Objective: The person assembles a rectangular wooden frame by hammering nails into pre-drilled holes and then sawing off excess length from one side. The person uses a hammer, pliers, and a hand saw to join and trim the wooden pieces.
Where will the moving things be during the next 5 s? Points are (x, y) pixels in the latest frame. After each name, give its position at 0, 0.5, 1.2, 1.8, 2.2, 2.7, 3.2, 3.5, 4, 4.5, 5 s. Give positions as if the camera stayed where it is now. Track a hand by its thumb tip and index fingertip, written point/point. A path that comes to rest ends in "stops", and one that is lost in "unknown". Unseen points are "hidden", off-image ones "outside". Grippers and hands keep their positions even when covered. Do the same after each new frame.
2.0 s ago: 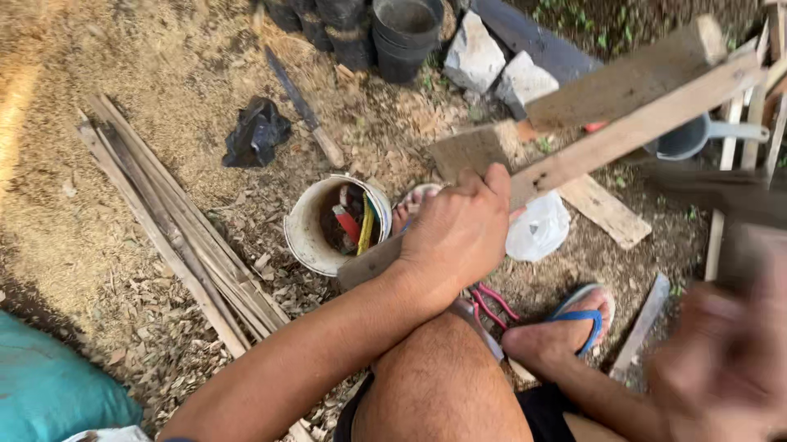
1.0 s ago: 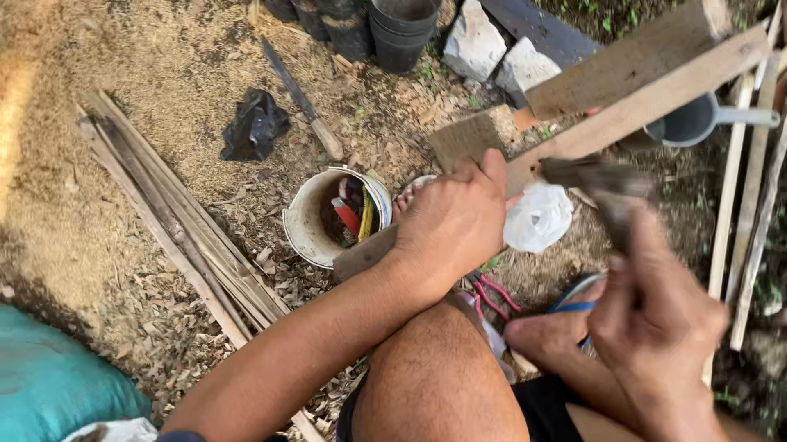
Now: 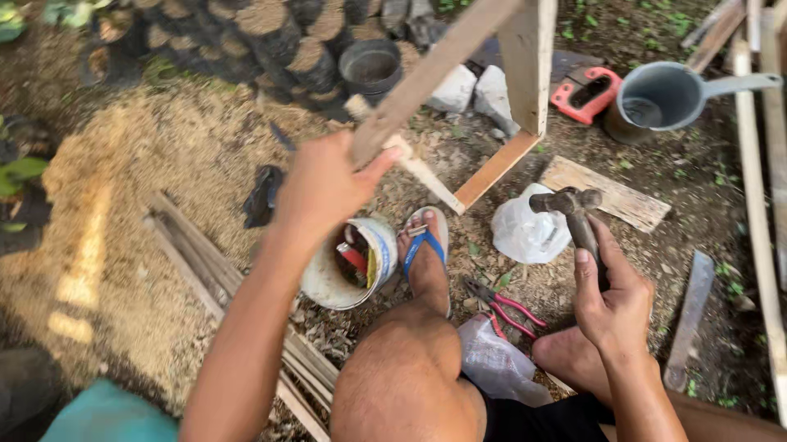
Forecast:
wooden frame: (461, 98) (578, 91) (602, 18) (573, 69) (571, 74) (589, 61) outside (511, 81) (506, 129) (511, 136) (518, 133)
ball-peen hammer: (578, 221) (713, 192) (559, 96) (507, 73) (516, 51) (558, 74) (693, 78) (587, 114) (469, 187) (526, 287) (529, 279)
left hand: (401, 153)/(356, 161) (447, 138)/(439, 167) (502, 86)/(502, 119) (484, 92)/(508, 125) (483, 89)/(510, 118) (497, 84)/(506, 120) (461, 53)/(441, 87) (444, 163)/(399, 157) (447, 199)/(417, 191) (449, 199)/(402, 184) (436, 191)/(389, 181)
right hand: (588, 255)/(600, 223) (680, 224)/(688, 212) (560, 119)/(567, 104) (520, 94)/(518, 70) (523, 79)/(519, 56) (573, 98)/(573, 73) (679, 111)/(690, 85) (602, 169)/(610, 120) (517, 213)/(503, 156) (552, 302)/(552, 287) (532, 249)/(532, 231)

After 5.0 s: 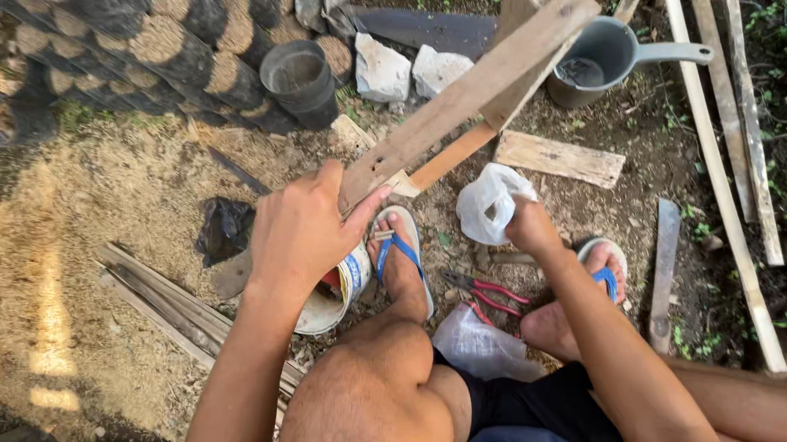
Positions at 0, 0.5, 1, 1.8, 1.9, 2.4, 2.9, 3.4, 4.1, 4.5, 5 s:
wooden frame: (455, 117) (451, 107) (434, 111) (442, 125) (433, 143) (393, 174) (328, 191) (353, 208) (291, 186) (327, 192) (344, 193)
small nail: hidden hidden hidden (531, 201) (508, 198) (352, 209) (333, 211) (478, 267) (306, 206) (306, 205) (299, 204)
left hand: (384, 194)/(335, 193) (397, 183)/(346, 165) (394, 179)/(339, 156) (386, 208)/(339, 188) (387, 212)/(340, 195) (351, 245)/(314, 218) (359, 254)/(300, 233) (362, 268)/(343, 269) (303, 214)/(287, 218) (306, 208)/(297, 206) (304, 207)/(295, 209)
right hand: (504, 221)/(502, 203) (486, 219)/(489, 201) (484, 207)/(495, 192) (541, 192)/(537, 177) (523, 195)/(523, 175) (368, 207)/(354, 189) (348, 204)/(338, 196) (500, 260)/(484, 245) (328, 199)/(310, 189) (373, 189)/(362, 168) (538, 266)/(539, 244)

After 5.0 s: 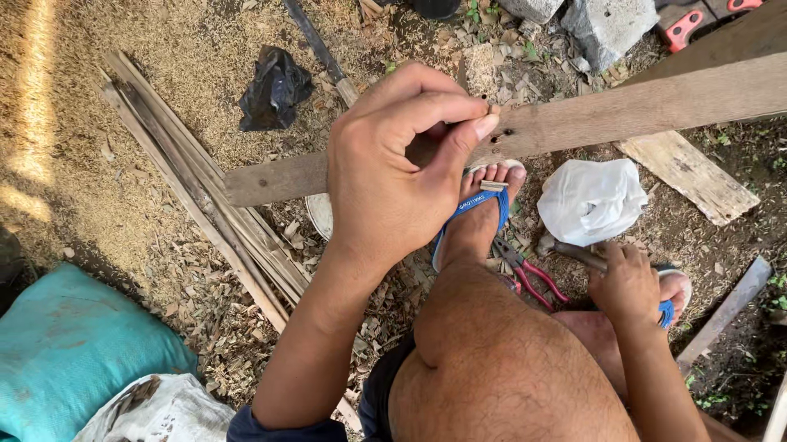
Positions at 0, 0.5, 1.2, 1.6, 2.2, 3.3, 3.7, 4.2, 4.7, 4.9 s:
wooden frame: (578, 120) (573, 122) (570, 124) (535, 132) (522, 132) (529, 133) (530, 130) (555, 131) (542, 131) (553, 138)
ball-peen hammer: (580, 255) (581, 255) (624, 115) (622, 116) (595, 128) (581, 142) (663, 98) (677, 133) (695, 130) (598, 145)
small nail: (491, 108) (494, 110) (497, 108) (501, 109) (497, 113) (496, 120) (508, 122) (501, 117) (508, 116) (499, 121)
left hand: (493, 116)/(482, 113) (495, 114)/(486, 111) (492, 115)/(485, 102) (494, 121)/(491, 105) (484, 124)/(488, 109) (488, 132)/(496, 117) (486, 134)/(498, 120) (495, 126)/(496, 111) (493, 130)/(498, 120) (493, 132)/(492, 121)
right hand: (594, 272)/(607, 250) (599, 280)/(605, 279) (685, 208)/(673, 153) (673, 185)/(674, 129) (639, 202)/(645, 136) (638, 221)/(653, 149) (644, 220)/(662, 142) (676, 214)/(725, 132) (675, 219)/(718, 133) (670, 210)/(703, 130)

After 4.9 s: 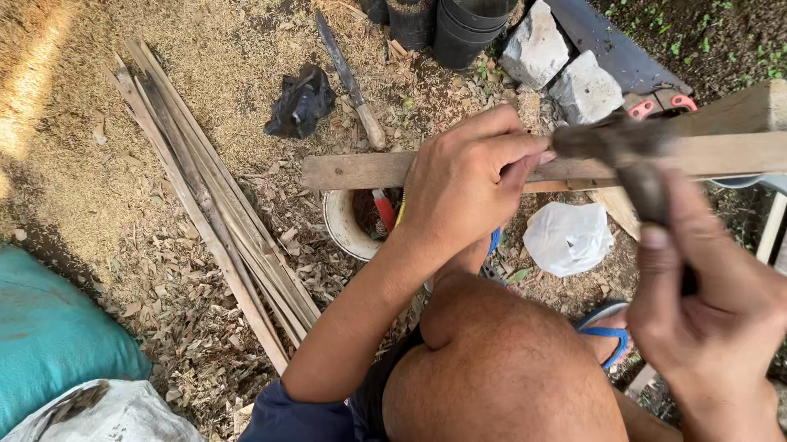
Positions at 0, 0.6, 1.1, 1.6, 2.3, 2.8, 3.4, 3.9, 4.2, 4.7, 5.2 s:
wooden frame: (590, 166) (588, 166) (571, 169) (574, 165) (573, 169) (548, 171) (591, 172) (665, 87) outside outside outside
ball-peen hammer: (633, 169) (615, 177) (607, 181) (599, 184) (640, 164) (588, 181) (683, 262) (551, 305) (546, 297) (548, 304) hidden
small nail: (550, 149) (541, 167) (541, 167) (541, 167) (541, 167) hidden hidden hidden hidden hidden hidden
left hand: (544, 157)/(544, 149) (467, 140)/(436, 184) (472, 140)/(439, 183) (474, 142)/(440, 185) (476, 142)/(443, 188) (475, 140)/(441, 185) (538, 188)/(485, 137) (562, 130)/(514, 85) outside outside/(627, 1) (655, 60)/(652, 56)
right hand: (674, 220)/(697, 168) (670, 231)/(689, 178) (657, 241)/(676, 192) (629, 233)/(645, 183) (624, 232)/(637, 181) (603, 229)/(610, 179) (677, 305)/(679, 276) (563, 325)/(553, 305) (566, 313)/(553, 293) (554, 294)/(560, 278) (749, 277)/outside

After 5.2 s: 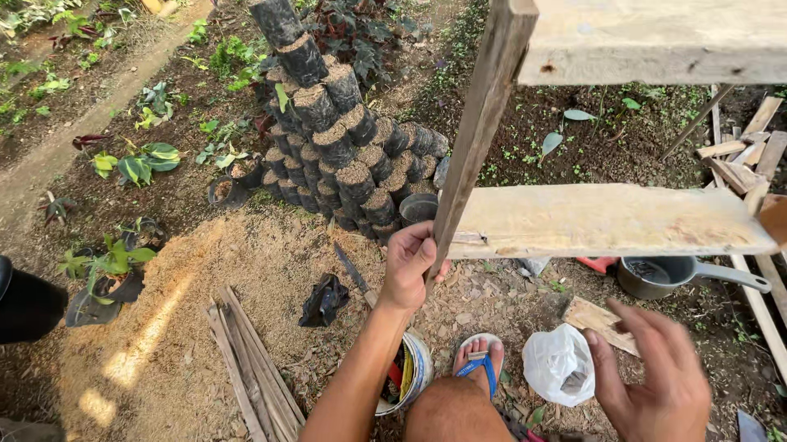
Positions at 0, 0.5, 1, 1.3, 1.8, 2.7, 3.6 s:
wooden frame: (603, 160) (626, 223) (615, 161) (632, 235) (547, 250) (520, 260) (501, 270)
left hand: (430, 244)/(449, 239) (448, 281)/(465, 283) (570, 203)/(587, 216) (610, 227)/(618, 177) (559, 229)/(519, 243) (536, 224)/(515, 246) (525, 224)/(492, 238)
right hand: (581, 340)/(609, 302) (559, 321)/(533, 234) (588, 215)/(579, 181) (598, 285)/(578, 238) (619, 316)/(619, 285) (716, 440)/outside (617, 409)/(634, 415)

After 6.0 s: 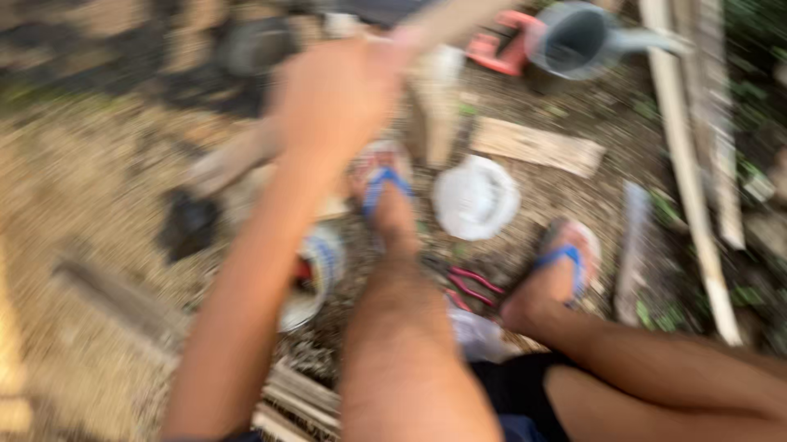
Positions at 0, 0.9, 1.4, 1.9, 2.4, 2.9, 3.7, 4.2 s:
wooden frame: (381, 104) (384, 93) (363, 103) (371, 103) (379, 102) (387, 108) (398, 94) (408, 55)
ball-peen hammer: hidden (552, 232) (610, 182) stops
red-handled pliers: (465, 285) (465, 285) (465, 285) (465, 285) (465, 285) (461, 282) (574, 251) (630, 224)
broad-bladed machete: (632, 252) (632, 252) (632, 252) (640, 266) (674, 195) (672, 160) stops
left hand: (402, 43)/(372, 62) (347, 45)/(322, 81) (306, 69)/(291, 89) unknown
right hand: (719, 303)/(734, 298) (550, 238)/(548, 236) (641, 255)/(645, 237) (612, 324)/(638, 324) (623, 255)/(654, 259) (486, 283)/(495, 262) (605, 256)/(588, 244) (635, 221)/(636, 212)

